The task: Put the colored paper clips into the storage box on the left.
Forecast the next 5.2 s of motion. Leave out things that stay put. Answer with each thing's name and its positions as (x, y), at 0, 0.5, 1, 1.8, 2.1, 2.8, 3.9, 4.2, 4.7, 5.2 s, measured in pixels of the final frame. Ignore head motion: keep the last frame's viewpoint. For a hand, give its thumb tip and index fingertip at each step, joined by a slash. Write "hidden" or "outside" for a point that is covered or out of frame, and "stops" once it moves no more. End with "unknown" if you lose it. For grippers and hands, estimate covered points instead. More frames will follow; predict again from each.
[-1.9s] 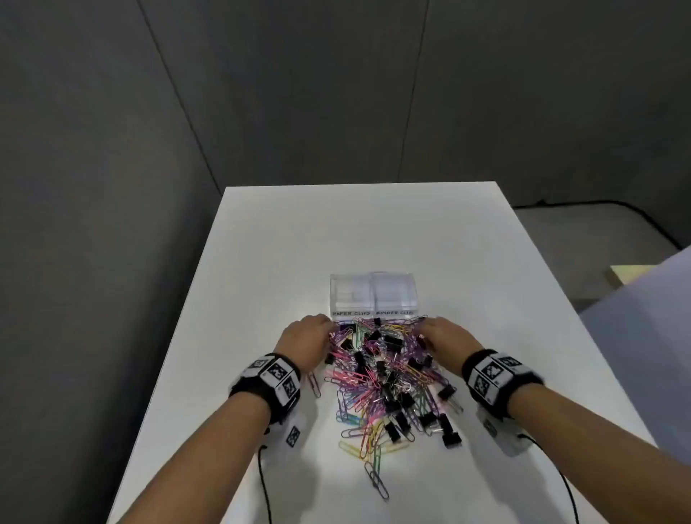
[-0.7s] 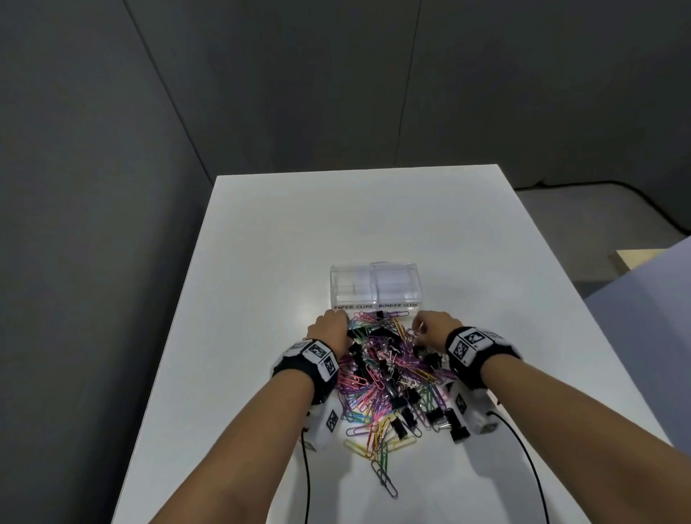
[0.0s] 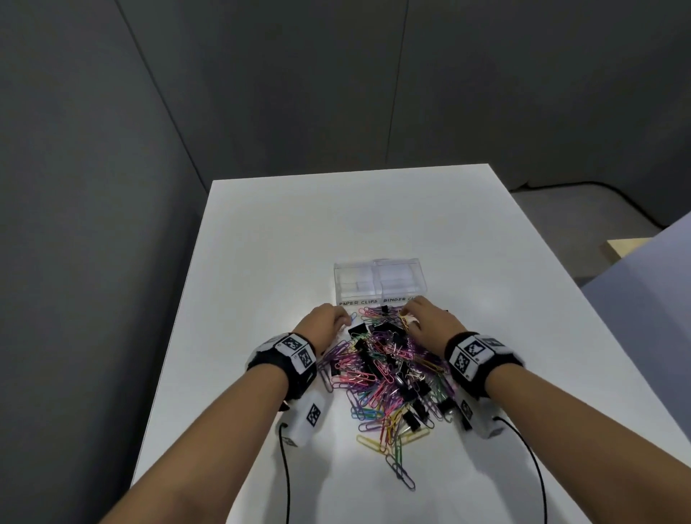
left hand: (345, 314)/(348, 320) (357, 332)/(378, 318) (344, 333)/(353, 323) (337, 315)/(346, 321) (376, 314)/(378, 312) (368, 322)/(372, 318) (339, 322)/(341, 318) (350, 317)/(346, 319) (333, 318)/(342, 305) (331, 316)/(310, 337)
right hand: (411, 320)/(401, 310) (414, 321)/(407, 313) (407, 331)/(411, 322) (431, 306)/(417, 299) (430, 321)/(435, 320) (415, 337)/(420, 338) (421, 324)/(412, 326) (405, 355)/(408, 338) (426, 321)/(415, 325) (383, 317)/(378, 319)

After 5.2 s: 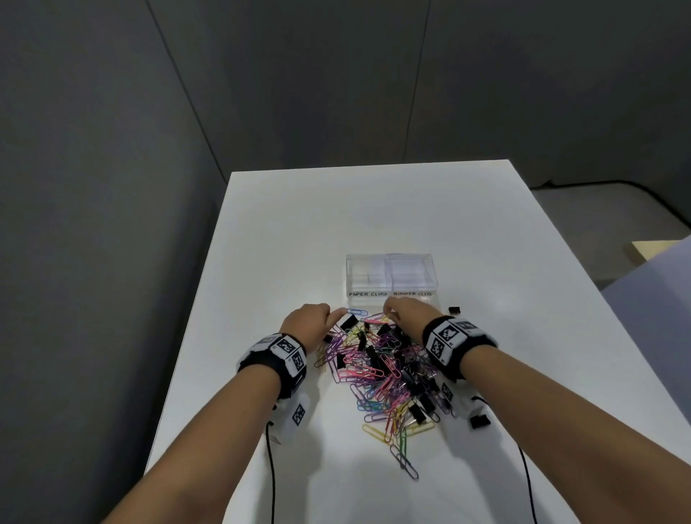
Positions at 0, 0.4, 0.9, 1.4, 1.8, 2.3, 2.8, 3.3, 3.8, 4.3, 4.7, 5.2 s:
small bunch of colored paper clips: hidden hidden hidden (339, 322) (336, 291) (360, 260) (382, 284) (367, 280) stops
small bunch of colored paper clips: hidden hidden hidden hidden hidden hidden hidden hidden (369, 320) (323, 317) (343, 328) hidden
left hand: (342, 308)/(321, 327) (349, 309)/(349, 306) (350, 318)/(347, 318) (336, 316)/(335, 321) (336, 288)/(334, 293) (362, 256)/(359, 259) (382, 276)/(378, 281) (383, 329)/(381, 322) (366, 321)/(368, 317) (321, 322)/(325, 309) (340, 327)/(340, 320) (344, 326)/(344, 322)
right hand: (393, 311)/(388, 313) (396, 320)/(381, 312) (394, 326)/(398, 326) (402, 317)/(404, 318) (378, 260)/(371, 264) (393, 272)/(386, 274) (430, 314)/(421, 312) (430, 326)/(423, 330) (419, 316)/(411, 316) (401, 328)/(403, 332) (402, 318)/(402, 317) (378, 328)/(377, 321)

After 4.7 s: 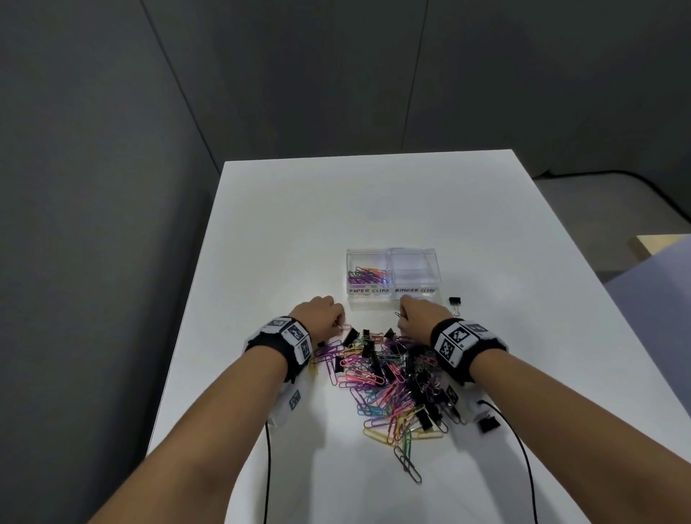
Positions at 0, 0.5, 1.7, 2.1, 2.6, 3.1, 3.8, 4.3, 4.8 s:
small bunch of colored paper clips: (343, 325) hidden hidden hidden hidden hidden (310, 347) hidden hidden
left hand: (340, 325)/(340, 317) (344, 324)/(344, 319) (369, 324)/(367, 317) (362, 320)/(368, 311) (331, 310)/(347, 302) (321, 329)/(328, 312) (315, 358)/(316, 336) (352, 331)/(353, 320) (358, 334)/(351, 329)
right hand: (404, 315)/(405, 315) (380, 327)/(378, 319) (398, 322)/(395, 318) (395, 322)/(399, 322) (394, 318)/(388, 321) (377, 331)/(385, 334) (356, 346)/(355, 337) (387, 329)/(387, 318) (384, 321)/(392, 321)

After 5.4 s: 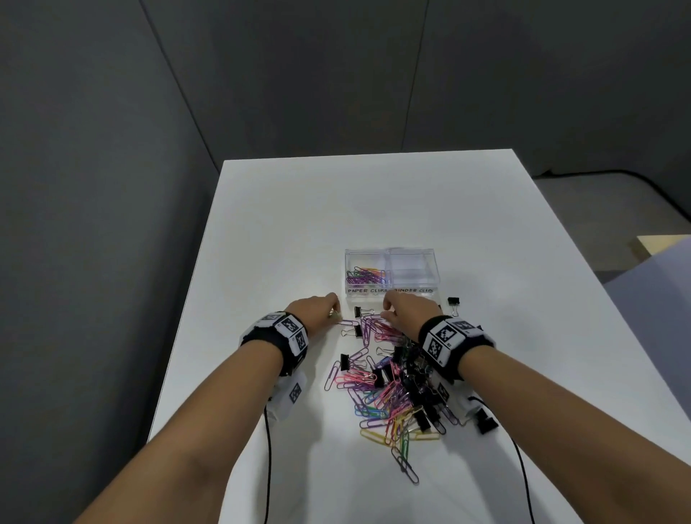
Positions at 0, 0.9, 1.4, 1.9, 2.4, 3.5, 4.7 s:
small bunch of colored paper clips: (333, 311) (332, 306) (337, 267) (371, 276) stops
small bunch of colored paper clips: hidden (385, 272) (358, 274) hidden hidden hidden hidden
left hand: (340, 313)/(333, 309) (333, 303)/(329, 309) (338, 270)/(333, 266) (375, 268)/(376, 257) (370, 333)/(381, 328) (374, 335)/(373, 322) (364, 335)/(357, 329)
right hand: (383, 309)/(389, 307) (387, 263)/(391, 265) (365, 268)/(361, 262) (413, 284)/(408, 288) (408, 341)/(390, 336) (439, 307)/(430, 310) (430, 333)/(432, 336)

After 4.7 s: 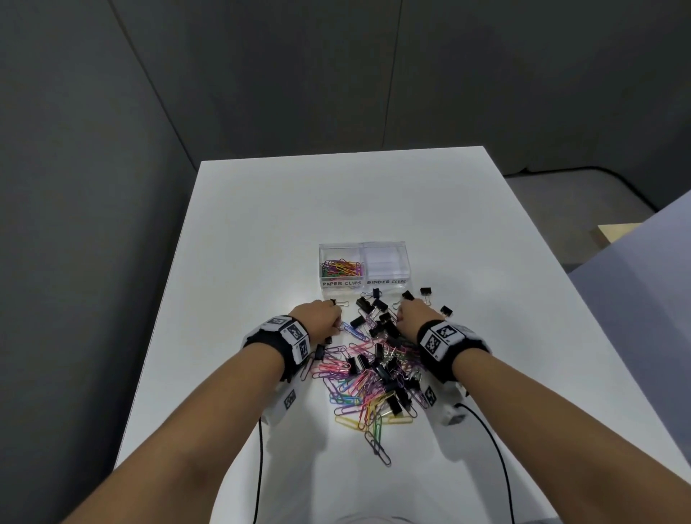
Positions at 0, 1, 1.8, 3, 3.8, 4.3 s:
small bunch of colored paper clips: hidden hidden hidden hidden (313, 281) (345, 263)
left hand: (339, 326)/(333, 322) (375, 310)/(361, 313) (355, 302)/(359, 308) (348, 324)/(347, 321) (311, 275)/(316, 276) (345, 257)/(348, 251)
right hand: (403, 322)/(404, 325) (413, 323)/(416, 317) (421, 302)/(418, 296) (410, 326)/(411, 325) (345, 263)/(341, 256) (380, 260)/(373, 262)

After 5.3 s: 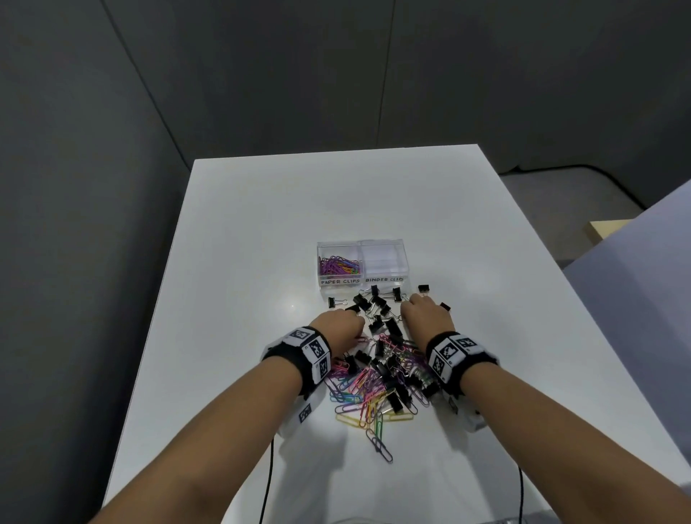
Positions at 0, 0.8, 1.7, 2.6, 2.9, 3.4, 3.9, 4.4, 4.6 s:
left hand: (354, 332)/(352, 329) (321, 338)/(334, 324) (350, 338)/(346, 336) (349, 315)/(341, 324) (338, 306)/(344, 307) (338, 301)/(340, 309) (358, 291)/(352, 301) (358, 288)/(358, 298) (355, 286)/(355, 296)
right hand: (414, 319)/(406, 312) (413, 322)/(414, 317) (421, 292)/(419, 295) (436, 318)/(418, 320) (412, 336)/(415, 331) (415, 323)/(417, 321) (406, 306)/(403, 319) (366, 316)/(371, 321) (374, 317)/(379, 325)

